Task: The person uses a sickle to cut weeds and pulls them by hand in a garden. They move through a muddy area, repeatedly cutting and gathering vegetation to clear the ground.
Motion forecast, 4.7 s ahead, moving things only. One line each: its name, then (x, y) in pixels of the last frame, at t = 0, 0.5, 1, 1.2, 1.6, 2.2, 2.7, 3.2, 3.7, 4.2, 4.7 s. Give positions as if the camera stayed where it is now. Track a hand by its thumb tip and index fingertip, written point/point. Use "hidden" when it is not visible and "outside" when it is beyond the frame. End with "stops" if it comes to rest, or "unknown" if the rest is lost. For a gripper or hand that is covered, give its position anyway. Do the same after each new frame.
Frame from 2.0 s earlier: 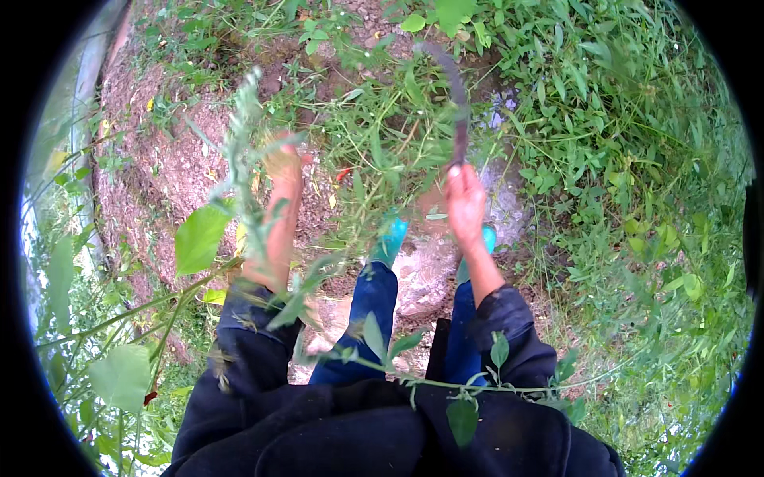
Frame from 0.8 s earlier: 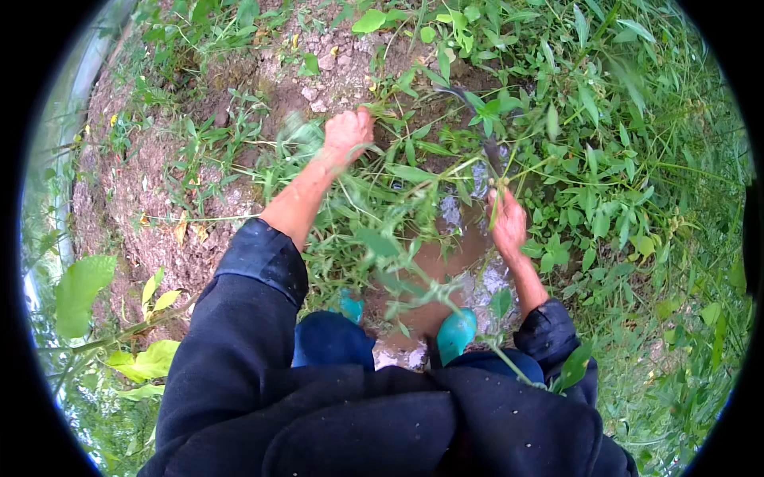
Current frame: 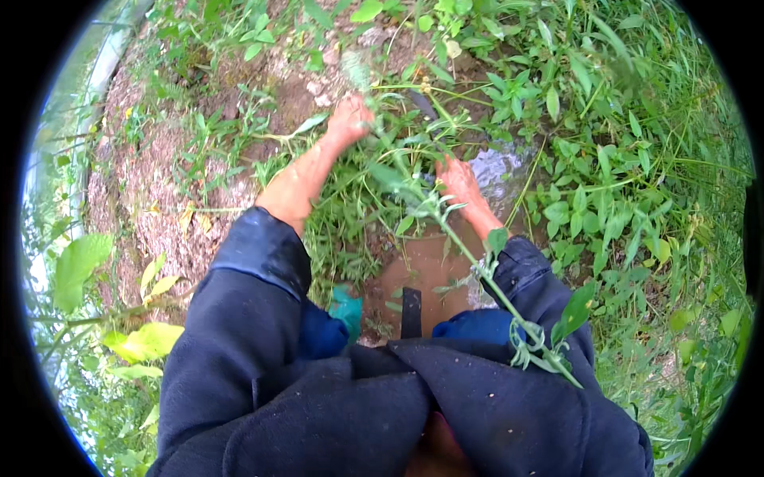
curved metal sickle: (426, 111) (422, 95) (528, 150) (502, 197) (532, 206) (453, 195) (447, 214) (430, 241) (488, 164) (422, 237) (481, 138)
bunch of narrow-leaved weeds: (346, 161) (334, 159) (227, 170) (326, 200) (384, 203) (320, 200) (303, 207) (292, 192) (186, 194) (265, 226) (191, 188)
left hand: (364, 117)/(359, 115) (372, 104)/(364, 111) (200, 106)/(197, 112) (413, 117)/(402, 79) (448, 219)/(453, 200) (378, 218)/(390, 205) (356, 250)/(377, 244) (355, 222)/(354, 216) (170, 184)/(172, 169) (339, 255)/(363, 228) (201, 179)/(200, 171)
right hand: (442, 168)/(445, 166) (451, 149)/(453, 153) (518, 202)/(509, 216) (501, 244)/(496, 253) (520, 249)/(510, 255) (475, 256)/(475, 257) (467, 262)/(469, 260) (463, 274)/(462, 275) (509, 224)/(510, 221) (453, 270)/(460, 268) (504, 187)/(506, 194)

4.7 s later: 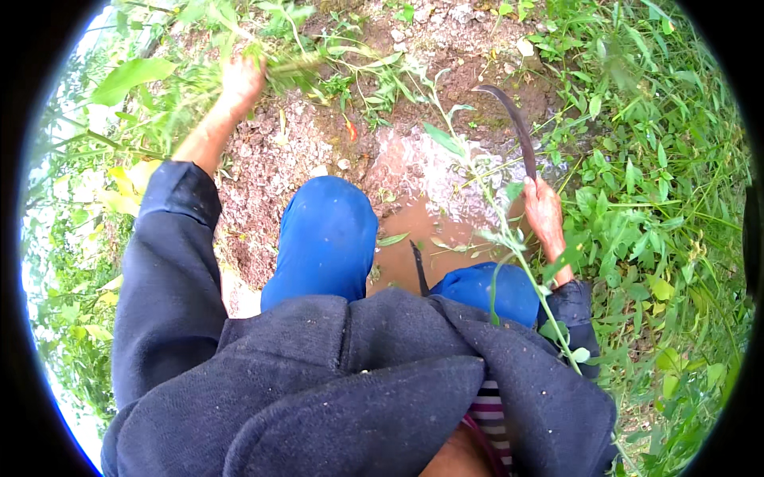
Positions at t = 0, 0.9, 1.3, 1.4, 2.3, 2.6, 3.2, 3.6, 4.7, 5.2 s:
curved metal sickle: (522, 134) (518, 101) (480, 35) (480, 35) outside (488, 45) (470, 44) stops
bunch of narrow-leaved weeds: (263, 62) (206, 34) hidden hidden hidden hidden hidden hidden hidden hidden
long branching leafy weeds: hidden hidden outside outside outside outside outside outside outside (193, 78)
left hand: (264, 77)/(265, 71) (212, 55)/(218, 45) (239, 29)/(239, 30) (266, 20)/(268, 19) (281, 27)/(279, 29) (292, 36)/(297, 34) outside outside (322, 19)/(333, 8) (147, 112)/(143, 115)
right hand: (528, 180)/(528, 190) (547, 138)/(552, 146) (503, 54)/(506, 48) (498, 33)/(501, 28) outside (493, 14)/(497, 19) outside outside (346, 1)/(363, 4) (387, 49)/(386, 53)

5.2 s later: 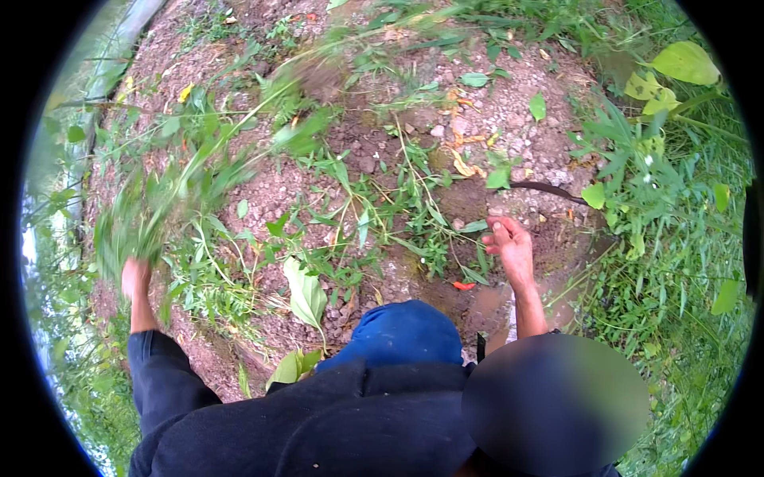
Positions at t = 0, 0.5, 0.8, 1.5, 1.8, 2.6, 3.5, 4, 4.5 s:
long branching leafy weeds: (179, 191) (202, 251) hidden hidden hidden hidden hidden hidden hidden
handful of leafy weed stems: hidden hidden hidden (301, 100) (302, 100) (329, 219) (280, 192) (315, 233) (327, 156)
small weed sprig: hidden hidden hidden (477, 93) (473, 93) (448, 181) (459, 191) (473, 199) (482, 205)
left hand: (144, 266)/(139, 269) (208, 246)/(197, 240) (289, 118)/(300, 88) (377, 85)/(395, 65) (380, 75)/(378, 73) (346, 186)/(340, 180) (298, 164)/(285, 163) (332, 219)/(331, 217) (332, 120)/(317, 109)
right hand: (499, 225)/(491, 221) (470, 236)/(463, 234) (480, 223)/(480, 202) (486, 118)/(493, 92) (477, 118)/(486, 125) (443, 199)/(448, 207) (453, 211)/(452, 218) (467, 214)/(465, 222) (478, 219)/(475, 227)

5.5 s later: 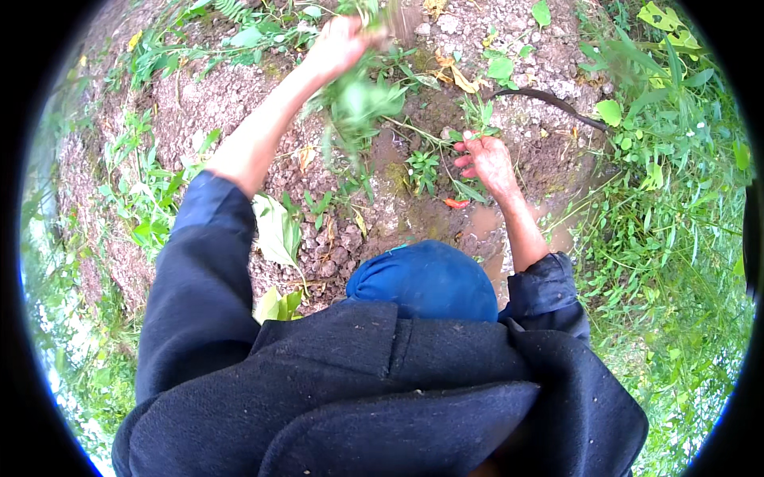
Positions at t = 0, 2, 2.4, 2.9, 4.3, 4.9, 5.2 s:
curved metal sickle: (555, 103) (555, 103) (555, 103) (538, 97) (534, 100) (569, 60) (534, 67)
handful of leafy weed stems: (356, 89) (319, 101) (302, 71) hidden hidden hidden hidden
small weed sprig: (479, 119) (481, 110) (479, 71) hidden hidden hidden hidden
handful of thin grass and sprigs: hidden hidden hidden hidden (486, 70) (428, 170) (494, 164)
left hand: (380, 41)/(379, 50) (324, 58)/(331, 63) (217, 83)/(229, 56) (194, 124)/(194, 111) (457, 73)/(462, 59) (439, 145)/(462, 141) (499, 161)/(494, 154)
right hand: (468, 135)/(462, 144) (461, 123)/(455, 123) (460, 152)/(457, 130) (555, 121)/(561, 107) (543, 132)/(546, 100) (586, 59)/(587, 52) (578, 177)/(579, 169)

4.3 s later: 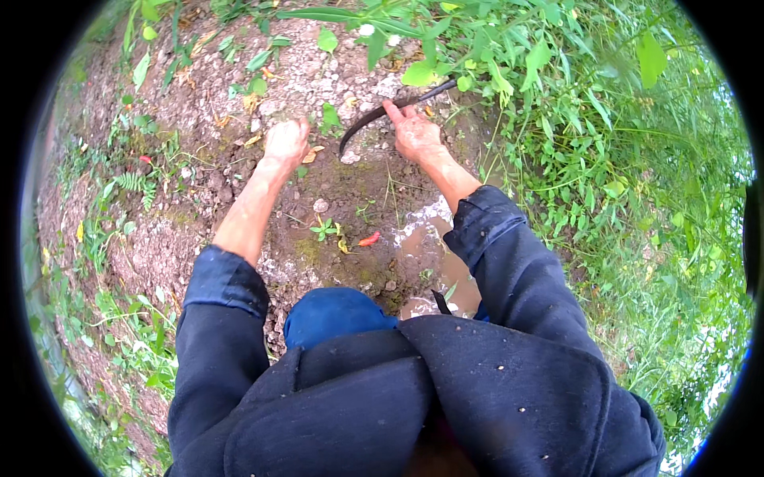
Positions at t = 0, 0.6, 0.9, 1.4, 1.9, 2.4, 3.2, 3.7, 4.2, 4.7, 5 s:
curved metal sickle: (384, 111) (362, 64) (349, 93) stops
handful of thin grass and sprigs: (325, 119) (324, 230) (380, 188) (394, 218) (409, 244) (482, 223) (466, 175) (460, 168) (453, 165) (479, 134) (453, 116)
clump of grassy weeds with roots: hidden hidden hidden hidden hidden hidden hidden (536, 143) (534, 184) (551, 182) (552, 192)
left hand: (304, 138)/(302, 124) (321, 205)/(336, 190) (381, 184)/(375, 181) (402, 190)/(387, 191) (415, 212)/(397, 217) (491, 208)/(480, 207) (466, 210)/(468, 200) (448, 146)/(446, 140) (442, 148)/(443, 140) (503, 124)/(516, 121) (471, 90)/(476, 78)
right hand: (405, 132)/(391, 104) (365, 53)/(364, 46) (448, 149)/(446, 141) (493, 200)/(488, 182) (504, 177)/(504, 169) (497, 181)/(495, 172) (536, 226)/(534, 220) (490, 134)/(486, 126) (510, 176)/(509, 178) (545, 157)/(540, 145) (546, 169)/(556, 151)

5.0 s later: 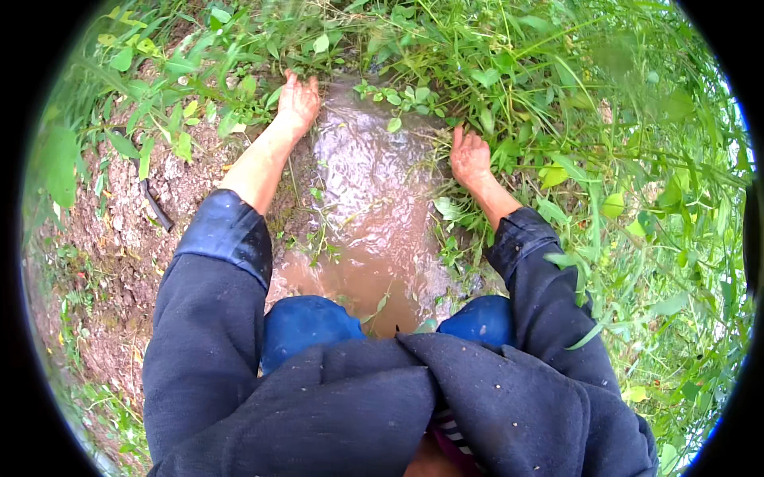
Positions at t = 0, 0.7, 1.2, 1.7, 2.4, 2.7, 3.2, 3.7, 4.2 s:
handful of thin grass and sprigs: (298, 143) (266, 230) (286, 175) (309, 168) (333, 173) (344, 168) (336, 168) (362, 181) hidden
clump of grassy weeds with roots: (472, 185) (453, 246) (463, 202) (461, 247) (491, 243) (486, 245) (524, 228) (500, 269) (500, 294)
left hand: (308, 103)/(312, 86) (266, 249)/(259, 248) (312, 148)/(315, 143) (309, 178)/(314, 169) (321, 191)/(328, 181) (331, 187)/(339, 179) (328, 193)/(338, 186) (350, 200)/(360, 193) (468, 216)/(497, 216)
right hand: (457, 156)/(462, 127) (462, 261)/(464, 256) (477, 160)/(477, 155) (458, 269)/(463, 262) (496, 260)/(512, 246) (507, 264)/(506, 242) (531, 226)/(539, 217) (488, 286)/(494, 279) (487, 324)/(491, 319)

